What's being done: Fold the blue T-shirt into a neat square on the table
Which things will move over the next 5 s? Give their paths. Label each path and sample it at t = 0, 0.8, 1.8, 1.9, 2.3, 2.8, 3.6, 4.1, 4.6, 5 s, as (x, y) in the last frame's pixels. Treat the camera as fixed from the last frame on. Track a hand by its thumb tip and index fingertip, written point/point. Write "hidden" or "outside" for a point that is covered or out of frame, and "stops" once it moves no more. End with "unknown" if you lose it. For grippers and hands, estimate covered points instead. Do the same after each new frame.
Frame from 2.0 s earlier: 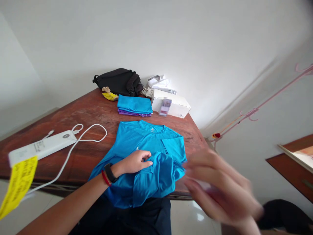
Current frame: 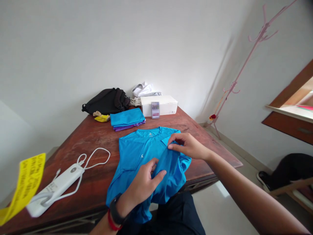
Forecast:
blue marathon T-shirt: (149, 166) (154, 176) (155, 166) (155, 167) (155, 166) (155, 167) (152, 168) (155, 176) (159, 184) (156, 162)
left hand: (165, 171)/(162, 165) (107, 220)/(110, 206) (117, 156)/(116, 156) (119, 157)/(117, 158) (117, 162)/(115, 162) (113, 154)/(111, 153) (86, 165)/(88, 167) unknown
right hand: (168, 147)/(168, 147) (240, 147)/(237, 148) (191, 133)/(191, 132) (190, 136)/(191, 136) (194, 142)/(195, 141) (198, 137)/(198, 137) (218, 140)/(219, 142) unknown

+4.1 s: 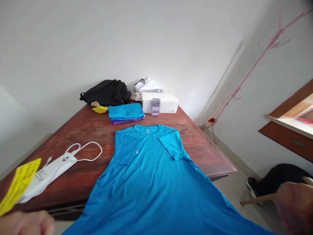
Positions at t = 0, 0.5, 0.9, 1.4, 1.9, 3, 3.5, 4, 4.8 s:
blue marathon T-shirt: (149, 173) (152, 181) (151, 159) (148, 158) (148, 155) (147, 153) (149, 151) (148, 152) (148, 160)

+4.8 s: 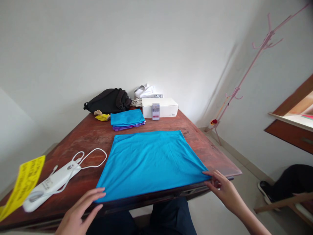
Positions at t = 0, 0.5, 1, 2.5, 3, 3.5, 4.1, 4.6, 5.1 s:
blue marathon T-shirt: (150, 166) (150, 168) (150, 169) (150, 175) (154, 191) (161, 173) (155, 156) (154, 155) (152, 155)
left hand: (101, 204)/(104, 194) (99, 208)/(108, 197) (97, 208)/(107, 194) (90, 210)/(101, 198) unknown
right hand: (205, 180)/(202, 174) (209, 183)/(204, 177) (212, 184)/(207, 179) (214, 187)/(206, 179) (244, 176)/(234, 171) (224, 134)/(222, 132) (178, 127)/(177, 127) (182, 130)/(183, 128) (195, 157)/(193, 151)

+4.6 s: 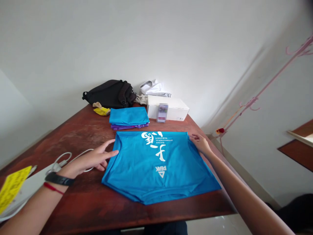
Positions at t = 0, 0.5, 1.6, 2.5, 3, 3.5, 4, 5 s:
blue marathon T-shirt: (156, 166) (154, 168) (161, 181) (160, 180) (159, 181) (150, 187) (154, 182) (154, 194)
left hand: (120, 151)/(115, 141) (108, 184)/(111, 177) outside/(135, 219) (148, 146)/(144, 143) (127, 163)/(130, 151) (102, 209)/(107, 190) (85, 234)/(114, 224) (82, 234)/(104, 216)
right hand: (191, 139)/(191, 136) (210, 180)/(205, 169) (214, 159)/(217, 158) (202, 171)/(200, 162) (201, 167)/(202, 160) (182, 149)/(179, 143) outside outside/(187, 215)

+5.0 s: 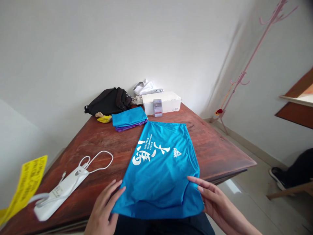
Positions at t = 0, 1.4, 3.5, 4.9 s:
blue marathon T-shirt: (159, 170) (159, 166) (170, 183) (165, 159)
left hand: (113, 206)/(126, 191) (182, 209)/(188, 207) unknown
right hand: (197, 185)/(187, 178) (192, 208)/(180, 186) (230, 182)/(232, 193) (185, 134)/(188, 136)

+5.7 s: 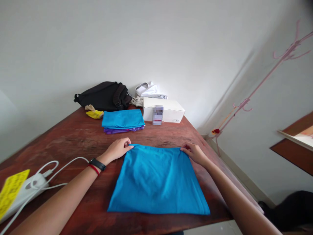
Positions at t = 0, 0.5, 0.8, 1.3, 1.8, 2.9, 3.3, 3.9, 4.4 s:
left hand: (133, 146)/(130, 147) (127, 146)/(123, 146) (127, 147)/(126, 146) (132, 148)/(130, 148) (130, 146)/(128, 146) (144, 175)/(148, 153) (141, 161)/(141, 147) stops
right hand: (181, 148)/(182, 150) (173, 140)/(173, 141) (173, 139)/(174, 141) (172, 142)/(172, 142) (173, 140)/(174, 141) (165, 157)/(160, 145) (168, 153)/(164, 142) stops

